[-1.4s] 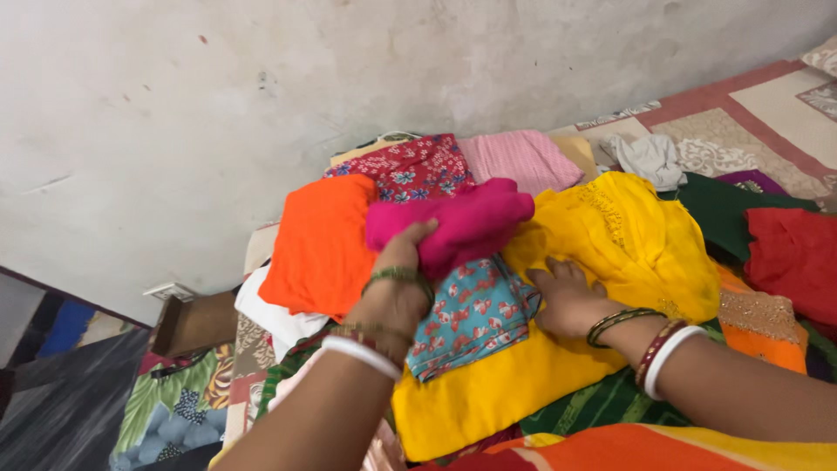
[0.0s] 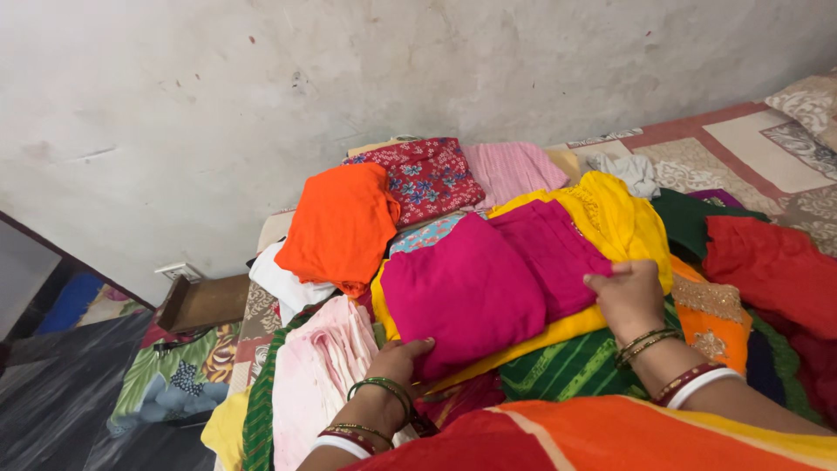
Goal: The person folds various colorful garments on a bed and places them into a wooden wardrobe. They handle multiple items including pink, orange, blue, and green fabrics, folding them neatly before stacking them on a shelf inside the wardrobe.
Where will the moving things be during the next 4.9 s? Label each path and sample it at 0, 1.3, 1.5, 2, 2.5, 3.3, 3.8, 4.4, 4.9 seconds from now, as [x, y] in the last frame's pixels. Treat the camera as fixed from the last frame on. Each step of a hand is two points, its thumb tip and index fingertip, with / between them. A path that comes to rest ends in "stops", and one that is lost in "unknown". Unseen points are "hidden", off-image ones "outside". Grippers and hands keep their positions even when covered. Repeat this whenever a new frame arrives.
magenta folded garment: [490, 281] [515, 251] [515, 266] [517, 266] [527, 234] [337, 321] [364, 340] [482, 279] [482, 284]
left hand: [429, 339]/[425, 334] [418, 304]/[439, 316] [446, 296]/[453, 305] [467, 294]/[465, 296] [482, 249]/[487, 250] [319, 291]/[356, 263] [331, 291]/[362, 277] [341, 263]/[356, 260] [318, 259]/[329, 271]
right hand: [585, 276]/[606, 274] [570, 211]/[559, 203] [589, 243]/[588, 228] [571, 266]/[580, 214] [533, 251]/[523, 216] [369, 283]/[363, 236] [397, 311]/[383, 313] [493, 264]/[497, 253] [498, 263]/[499, 263]

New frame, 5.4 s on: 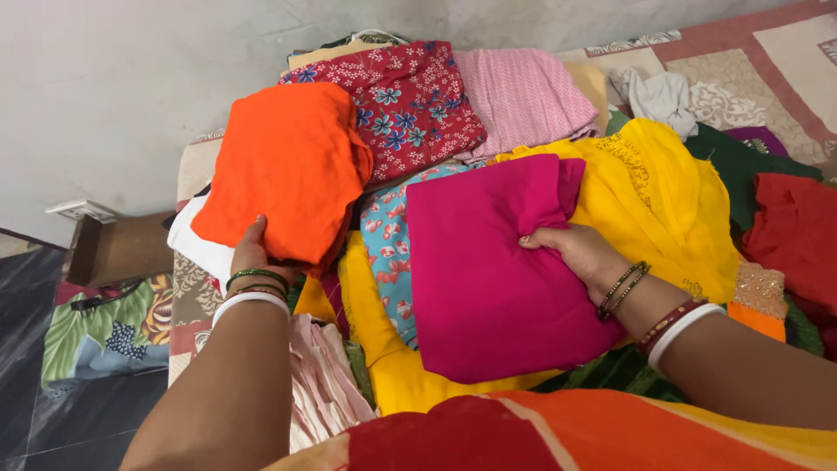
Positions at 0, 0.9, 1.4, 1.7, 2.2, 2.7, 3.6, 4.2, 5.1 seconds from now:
magenta folded garment: [500, 268] [502, 268] [541, 281] [551, 289] [550, 293] [517, 292] outside outside hidden
orange folded garment: [285, 173] [426, 164] [450, 340] [469, 383] [450, 349] [289, 369] outside outside hidden
left hand: [263, 215]/[275, 217] [375, 205]/[376, 134] [425, 372]/[443, 325] [439, 406]/[467, 358] [441, 419]/[424, 336] [280, 360]/[292, 322] outside outside unknown
right hand: [528, 241]/[521, 246] [527, 234]/[518, 239] [530, 260]/[520, 237] [534, 271]/[520, 249] [543, 298]/[524, 274] [543, 284]/[524, 286] [596, 466]/[563, 447] outside unknown

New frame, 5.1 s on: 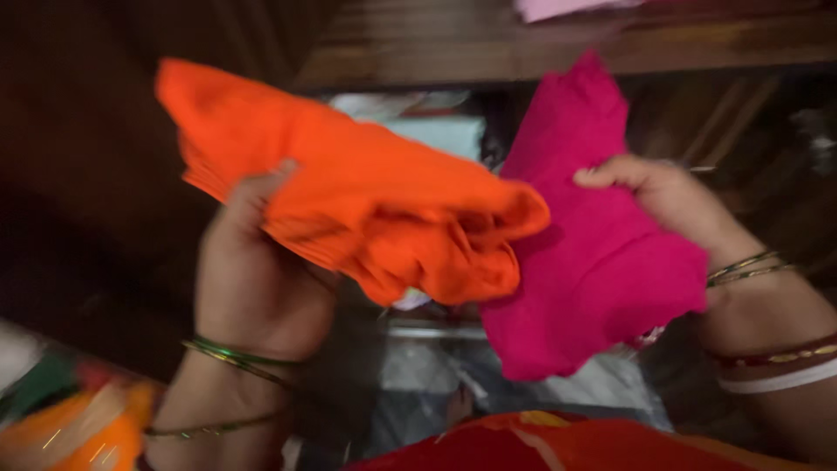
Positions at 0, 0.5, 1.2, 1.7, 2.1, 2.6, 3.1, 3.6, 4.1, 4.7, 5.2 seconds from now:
magenta folded garment: [588, 235] outside outside outside outside outside outside outside outside outside outside
orange folded garment: [360, 190] outside outside outside outside outside outside stops
left hand: [278, 167]/[317, 139] outside outside outside outside outside outside outside outside outside outside
right hand: [588, 169]/[569, 174] outside [766, 7]/[754, 8] outside outside outside outside outside outside outside [776, 12]/[790, 4]

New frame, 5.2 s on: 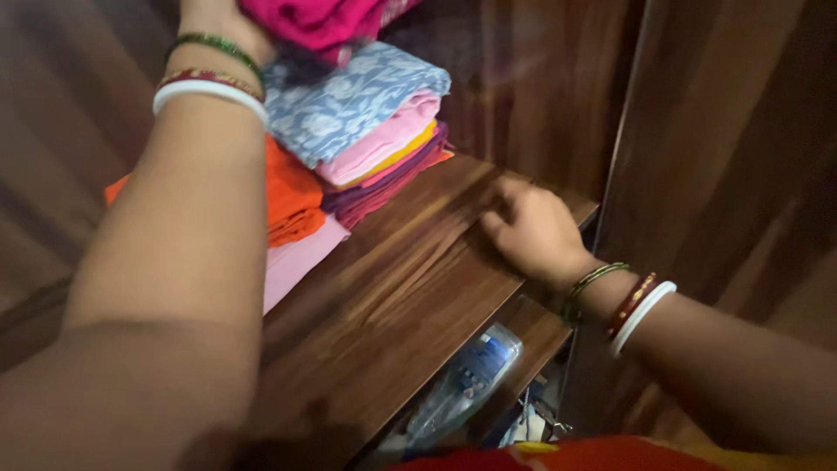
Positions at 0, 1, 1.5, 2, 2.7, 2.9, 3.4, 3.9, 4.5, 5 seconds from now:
magenta folded garment: [327, 20] [357, 58] [334, 53] [368, 63] [330, 101] [330, 101] [330, 101] [330, 101] hidden hidden
left hand: outside [325, 4]/outside [410, 115]/[433, 87] [372, 23]/[322, 11] [373, 125]/[327, 74] [360, 206]/[324, 152] [221, 467]/[183, 378] outside unknown
right hand: [487, 216]/[490, 201] [493, 211]/[499, 196] [495, 215]/[506, 200] [500, 210]/[504, 196] [491, 206]/[496, 188] [487, 213]/[495, 197] [313, 404]/[313, 361] [309, 384]/[330, 346] outside unknown

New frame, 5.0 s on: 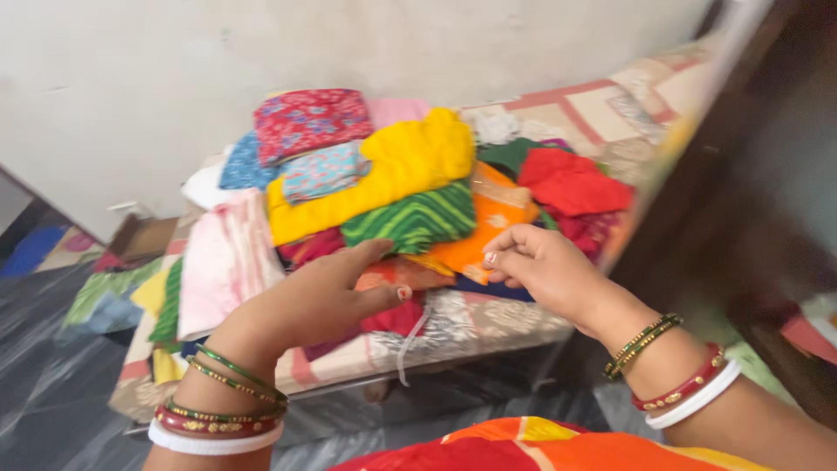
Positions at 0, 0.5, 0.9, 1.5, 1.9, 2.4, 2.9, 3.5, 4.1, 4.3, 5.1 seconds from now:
turquoise garment with coral print: [323, 171] [323, 171] [323, 171] [323, 171] [323, 171] [319, 181] [302, 178] [300, 167] [245, 117] [255, 130] [312, 219]
left hand: [398, 295]/[383, 244] [202, 271]/[202, 234] [172, 257]/[167, 231] [215, 210]/[199, 196] [229, 196]/[214, 183] [220, 173]/[220, 160] [238, 163]/[253, 151] [243, 180]/[255, 177] [174, 115]/[246, 115] [161, 113]/[219, 109] [222, 214]/[237, 219]
right hand: [491, 259]/[486, 261] [312, 226]/[311, 233] [307, 181]/[304, 188] [349, 166]/[350, 176] [346, 167]/[370, 169] [346, 170]/[351, 172] [315, 171]/[319, 173] [315, 153]/[320, 151] [247, 71]/[239, 70] [275, 80]/[258, 80] [372, 182]/[368, 185]

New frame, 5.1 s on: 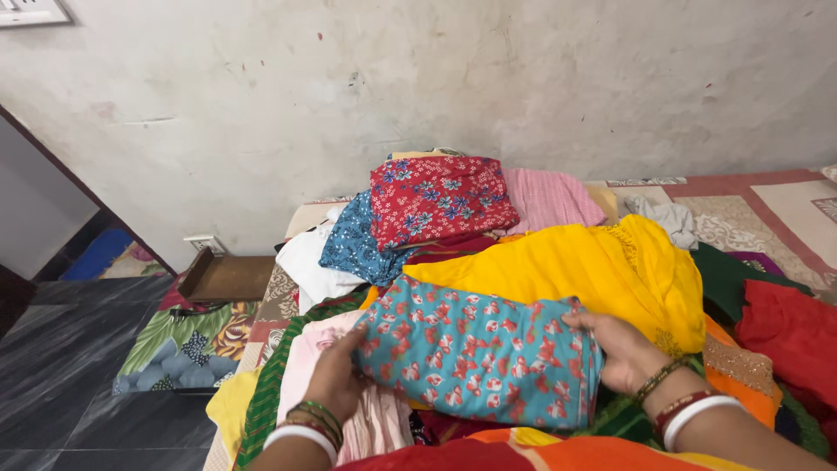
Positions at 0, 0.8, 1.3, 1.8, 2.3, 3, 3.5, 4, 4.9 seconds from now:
turquoise garment with coral print: [477, 353] [465, 325] [458, 324] stops
red floral garment: [441, 199] [441, 199] [441, 199] [440, 193] [444, 175] [412, 260] [442, 207] [460, 310] [462, 306]
left hand: [365, 330]/[376, 332] [364, 329]/[347, 322] [381, 249]/[380, 255] [394, 228]/[382, 238] [420, 167]/[419, 166] [380, 243]/[379, 235] [345, 197]/[343, 187] [373, 353]/[366, 341] [374, 347]/[361, 340]
right hand: [566, 317]/[554, 315] [532, 307]/[546, 305] [527, 302]/[555, 306] [527, 299]/[552, 304] [527, 296]/[551, 293] [494, 307]/[520, 249] [550, 206]/[560, 188] [563, 358]/[556, 335] [473, 403]/[456, 339]

